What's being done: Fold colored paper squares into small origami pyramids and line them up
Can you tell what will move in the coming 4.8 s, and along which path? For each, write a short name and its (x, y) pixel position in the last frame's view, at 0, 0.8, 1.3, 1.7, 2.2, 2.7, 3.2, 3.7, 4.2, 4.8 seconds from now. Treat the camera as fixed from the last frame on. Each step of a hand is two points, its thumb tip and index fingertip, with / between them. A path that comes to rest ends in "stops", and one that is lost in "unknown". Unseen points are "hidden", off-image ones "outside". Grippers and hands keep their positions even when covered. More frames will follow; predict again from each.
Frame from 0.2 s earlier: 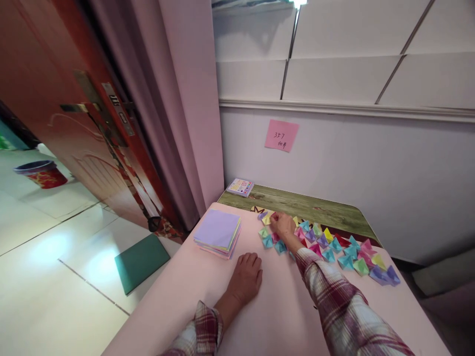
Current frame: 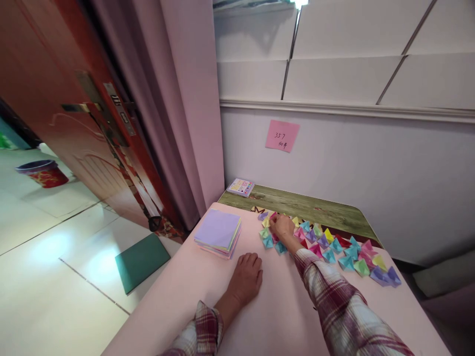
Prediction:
light green origami pyramid: (264, 233) (264, 233) (263, 232) (257, 230) (262, 223) stops
left hand: (260, 273)/(264, 268) (260, 272)/(264, 269) (260, 273)/(264, 268) (260, 273)/(263, 269) (260, 272)/(264, 267) (260, 270)/(264, 267) (263, 278)/(265, 263) (265, 293)/(266, 270) (264, 298)/(264, 275) (264, 234)/(264, 234)
right hand: (273, 221)/(273, 223) (284, 231)/(284, 234) (270, 228)/(271, 231) (264, 225)/(264, 226) (269, 216)/(270, 217) (309, 280)/(306, 275) (376, 355)/(392, 329) outside/(395, 336) outside/(385, 343) (308, 265)/(300, 278)

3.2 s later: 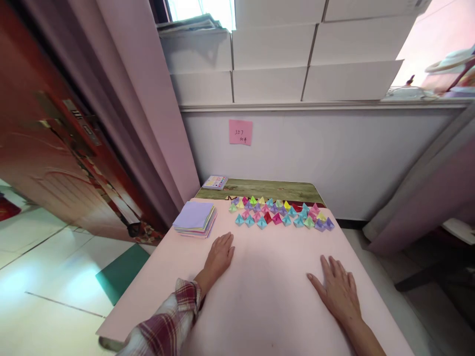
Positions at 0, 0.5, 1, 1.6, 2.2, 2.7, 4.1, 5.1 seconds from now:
left hand: (233, 247)/(235, 236) (235, 257)/(235, 241) (234, 261)/(234, 245) (231, 213)/(231, 214) (242, 212)/(244, 213) (240, 206)/(240, 207) (237, 218)/(238, 216) (255, 219)/(255, 218)
right hand: (312, 276)/(324, 258) (313, 280)/(325, 261) (310, 285)/(319, 267) (262, 227)/(259, 239) (264, 221)/(259, 232) (262, 220)/(258, 232) (262, 221)/(258, 231) (271, 219)/(263, 227)

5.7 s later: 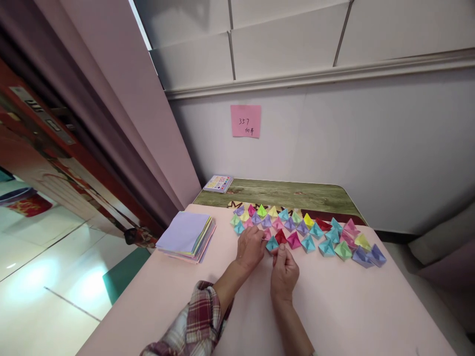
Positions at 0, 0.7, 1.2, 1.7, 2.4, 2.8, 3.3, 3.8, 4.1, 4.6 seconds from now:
teal origami pyramid: (272, 245) (272, 245) (272, 245) (273, 241) (274, 233) stops
left hand: (265, 240)/(265, 241) (258, 236)/(259, 239) (265, 237)/(266, 237) (268, 232)/(271, 236) (269, 226)/(271, 228) (269, 225)/(269, 224) (254, 249)/(253, 240) (248, 242)/(252, 244) (245, 245)/(243, 232) (240, 264)/(237, 252)
right hand: (283, 246)/(272, 255) (280, 245)/(271, 255) (290, 247)/(278, 253) (292, 245)/(280, 253) (291, 244)/(279, 252) (291, 244)/(278, 252) (289, 245)/(277, 253) (287, 245)/(276, 252) (289, 245)/(277, 252) (289, 251)/(281, 251)

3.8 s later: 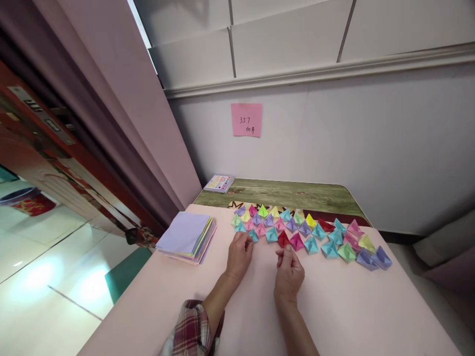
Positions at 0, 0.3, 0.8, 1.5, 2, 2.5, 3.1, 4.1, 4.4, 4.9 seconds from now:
left hand: (249, 243)/(253, 245) (246, 246)/(244, 232) (240, 266)/(238, 254) stops
right hand: (289, 247)/(277, 253) (291, 247)/(279, 254) (291, 253)/(282, 252) (296, 248)/(298, 245) (299, 243)/(299, 243) (283, 247)/(283, 244) (286, 242)/(284, 238) (328, 250)/(326, 249) (320, 240)/(323, 243) (319, 235)/(317, 235)

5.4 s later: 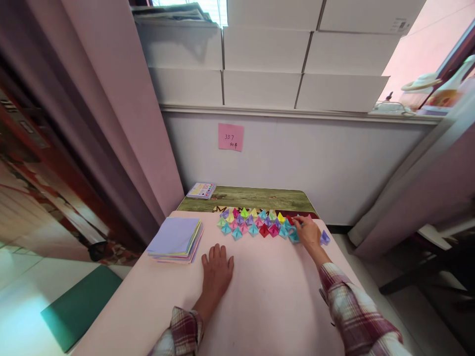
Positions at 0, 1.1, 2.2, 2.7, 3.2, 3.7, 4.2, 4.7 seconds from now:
right hand: (296, 220)/(295, 219) (299, 236)/(299, 234) (313, 240)/(311, 236) (319, 241)/(317, 239) (334, 241)/(335, 237) (335, 241)/(340, 237) (242, 246)/(241, 241) (237, 240)/(237, 237)

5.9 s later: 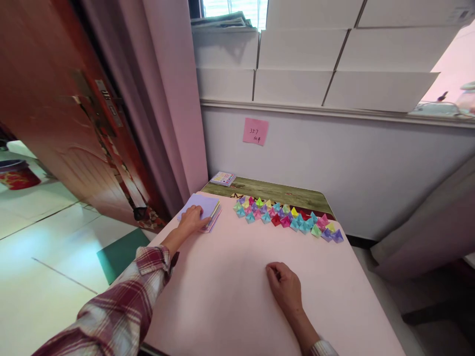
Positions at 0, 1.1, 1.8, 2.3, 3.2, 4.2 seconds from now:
lavender paper square: (203, 206) (203, 206) (201, 210) (201, 208) (264, 262) (264, 258)
left hand: (209, 219)/(203, 215) (205, 228)/(202, 219) (201, 230)/(202, 220) (194, 214)/(198, 215) (241, 271)/(249, 268) (246, 260)/(246, 242)
right hand: (271, 269)/(267, 270) (270, 275)/(268, 275) (270, 275)/(268, 275) (270, 275)/(268, 275) (279, 278)/(272, 263) (280, 268)/(284, 253)

